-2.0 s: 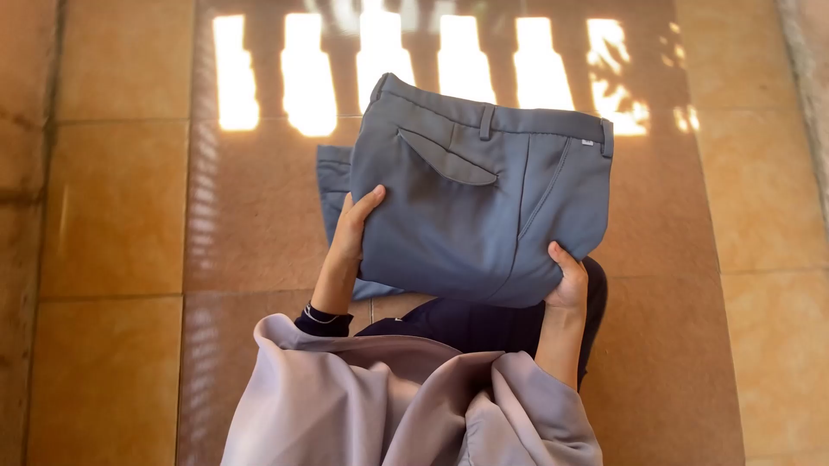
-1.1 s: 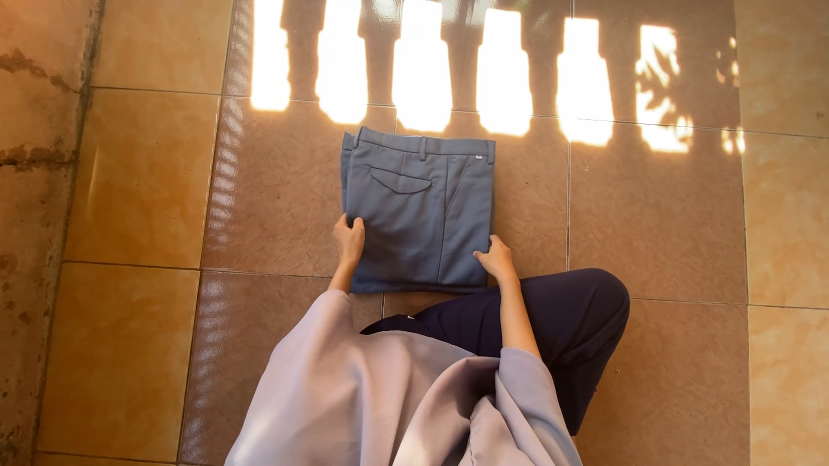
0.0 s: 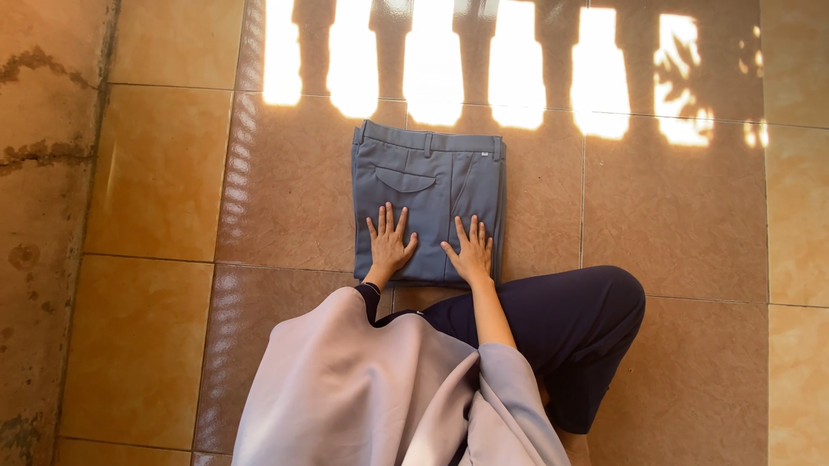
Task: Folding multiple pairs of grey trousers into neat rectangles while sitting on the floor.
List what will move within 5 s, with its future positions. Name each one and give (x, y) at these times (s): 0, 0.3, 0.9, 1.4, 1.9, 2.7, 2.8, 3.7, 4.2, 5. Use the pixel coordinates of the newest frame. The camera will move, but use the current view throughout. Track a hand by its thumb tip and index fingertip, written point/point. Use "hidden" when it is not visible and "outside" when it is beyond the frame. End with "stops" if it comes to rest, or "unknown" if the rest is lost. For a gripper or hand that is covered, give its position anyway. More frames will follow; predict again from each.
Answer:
grey trousers: (429, 203) (426, 205) (446, 191) stops
left hand: (416, 234)/(406, 206) (420, 234)/(407, 208) (511, 223)/(507, 188) (657, 296)/(676, 259) (744, 449)/(787, 430) outside outside outside outside outside
right hand: (442, 242)/(457, 217) (445, 242)/(457, 218) (532, 228)/(558, 204) (681, 321)/(726, 317) outside outside outside outside outside outside

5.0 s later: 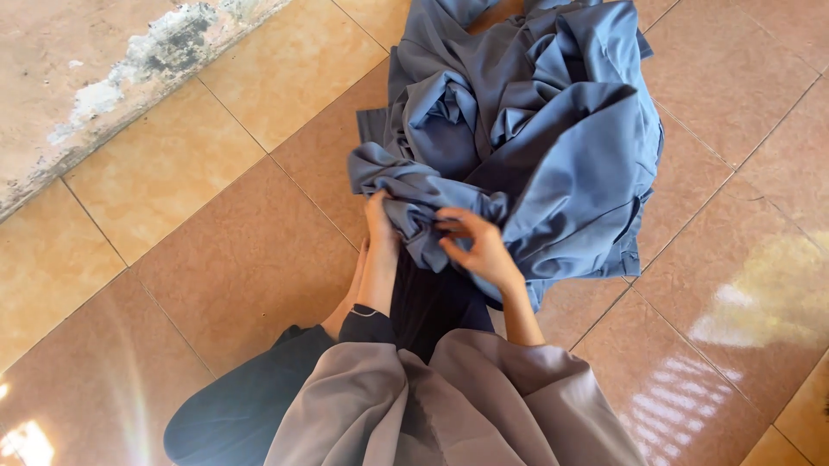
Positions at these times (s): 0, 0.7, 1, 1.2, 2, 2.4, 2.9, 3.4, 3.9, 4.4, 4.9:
grey trousers: (479, 201) (448, 215) (425, 189) (357, 178) (222, 259) (210, 263) (195, 263) (179, 275) (210, 254) (216, 250) (224, 255)
left hand: (403, 198)/(391, 195) (427, 208)/(403, 181) (422, 240)/(400, 193) (354, 245)/(316, 199) (285, 290)/(252, 289) (293, 304)/(254, 295) (241, 301)/(232, 296) (192, 282)/(131, 277) (300, 287)/(269, 259) (285, 261)/(264, 230) (247, 301)/(257, 303)
right hand: (442, 243)/(439, 213) (467, 191)/(475, 189) (428, 165)/(433, 164) (363, 163)/(365, 160) (303, 276)/(306, 250) (309, 267)/(300, 253) (306, 262)/(300, 247) (302, 269)/(304, 259) (311, 260)/(313, 263) (320, 258)/(316, 260) (310, 251)/(313, 234)

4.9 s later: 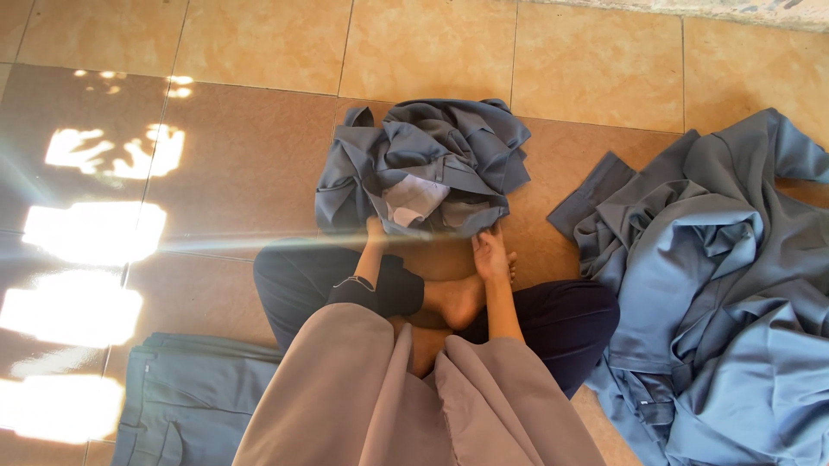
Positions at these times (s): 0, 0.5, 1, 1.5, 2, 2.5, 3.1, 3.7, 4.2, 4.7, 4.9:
grey trousers: (424, 168) (420, 173) (419, 172) (473, 175) (425, 213) (424, 218) (400, 184) (394, 184) (458, 127) (460, 175) (459, 173)
left hand: (386, 206)/(389, 213) (381, 242)/(361, 220) (406, 236)/(405, 225) (349, 217)/(300, 192) (425, 185)/(416, 177) (427, 190)/(412, 193) (341, 147)/(308, 127) (342, 163)/(321, 150) (236, 149)/(182, 129) (312, 178)/(278, 184) (349, 183)/(332, 172)
right hand: (480, 229)/(491, 216) (474, 223)/(489, 216) (483, 231)/(501, 242) (548, 173)/(561, 159) (431, 202)/(436, 178) (428, 236)/(448, 199) (439, 267)/(447, 266) (402, 253)/(425, 250) (707, 149)/(744, 127) (491, 240)/(491, 235) (483, 247)/(487, 234)

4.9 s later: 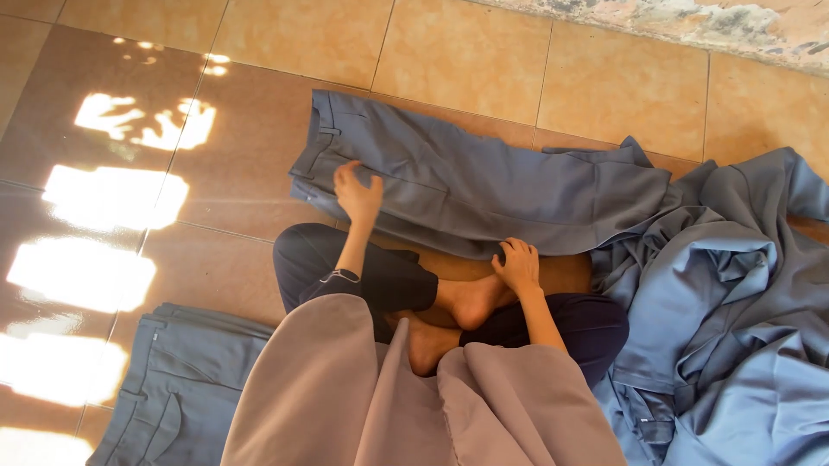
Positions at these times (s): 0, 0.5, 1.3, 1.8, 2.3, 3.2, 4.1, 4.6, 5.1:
grey trousers: (479, 181) (478, 179) (471, 186) (477, 184) (392, 187) (390, 185) (415, 160) (410, 157) (387, 151)
left hand: (374, 179)/(358, 166) (411, 208)/(408, 206) (392, 239)/(395, 238) (389, 186)/(392, 179) (298, 141)/(307, 126) (291, 118)/(285, 118) (324, 197)/(300, 177) (381, 205)/(379, 180) (367, 208)/(349, 172)
right hand: (495, 256)/(501, 244) (497, 235)/(502, 227) (482, 250)/(481, 249) (505, 224)/(506, 223) (535, 238)/(533, 244) (563, 244)/(562, 241) (541, 239)/(551, 225) (552, 238)/(569, 226) (551, 231)/(558, 225)

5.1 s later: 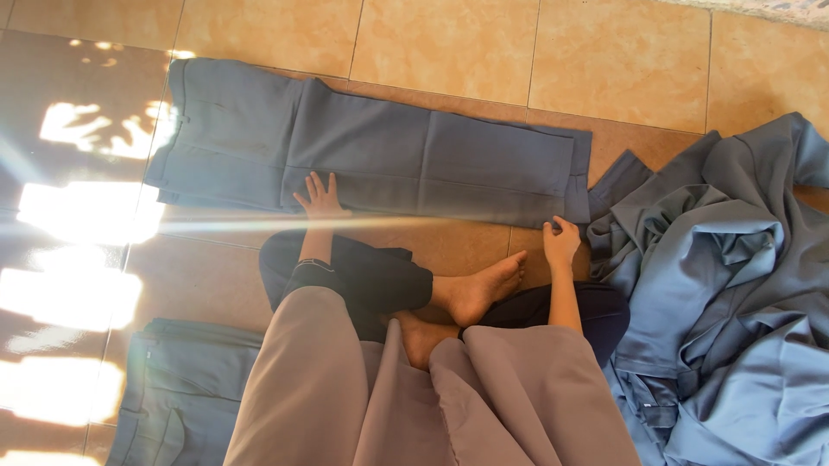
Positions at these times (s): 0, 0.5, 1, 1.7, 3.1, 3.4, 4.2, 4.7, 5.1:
grey trousers: (369, 149) (374, 147) (380, 150) (429, 170) (363, 159) (352, 155) (365, 154) (481, 176) (462, 173)
left hand: (353, 210)/(331, 173) (361, 215)/(351, 172) (366, 217)/(353, 174) (410, 229)/(409, 227) (413, 196)/(423, 182) (362, 186)/(372, 171) (383, 200)/(369, 182) (388, 197)/(373, 177) (396, 208)/(376, 179)
right hand: (547, 223)/(554, 216) (594, 209)/(587, 205) (567, 220)/(588, 213) (669, 213)/(680, 194) (479, 218)/(514, 194) (491, 214)/(510, 196) (514, 206)/(512, 195) (673, 208)/(658, 192) (544, 204)/(558, 173)

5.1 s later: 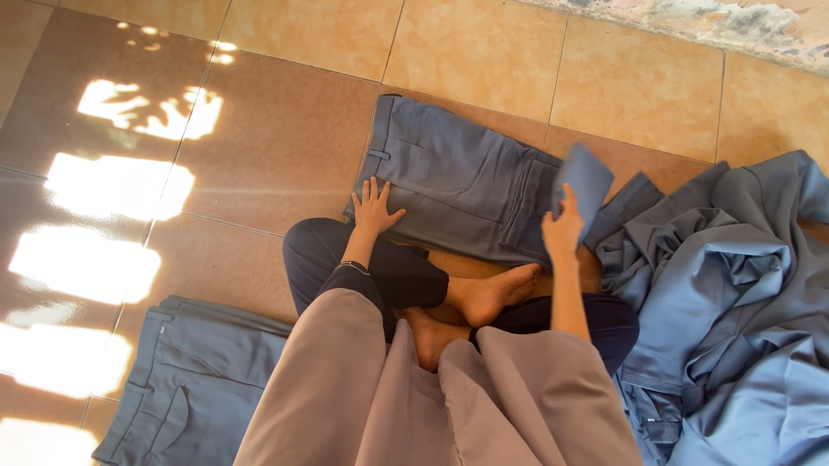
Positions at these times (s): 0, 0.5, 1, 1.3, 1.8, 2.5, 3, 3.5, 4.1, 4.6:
grey trousers: (473, 181) (459, 184) (455, 183) (443, 181) (432, 177) (458, 171) stops
left hand: (406, 211)/(388, 181) (421, 203)/(415, 194) (448, 200)/(444, 195) (392, 181)/(389, 176) (435, 241)/(413, 201) (430, 208)/(418, 182) (418, 215)/(400, 198) (414, 218)/(398, 204) (416, 209)/(421, 199) (416, 215)/(401, 208)
right hand: (550, 217)/(566, 188) (469, 219)/(474, 218) (441, 231)/(458, 207) (490, 229)/(512, 212) (487, 236)/(491, 220) (497, 252)/(494, 227) (489, 254)/(488, 245) (493, 238)/(512, 226) (494, 233)/(503, 227) (485, 233)/(490, 231)

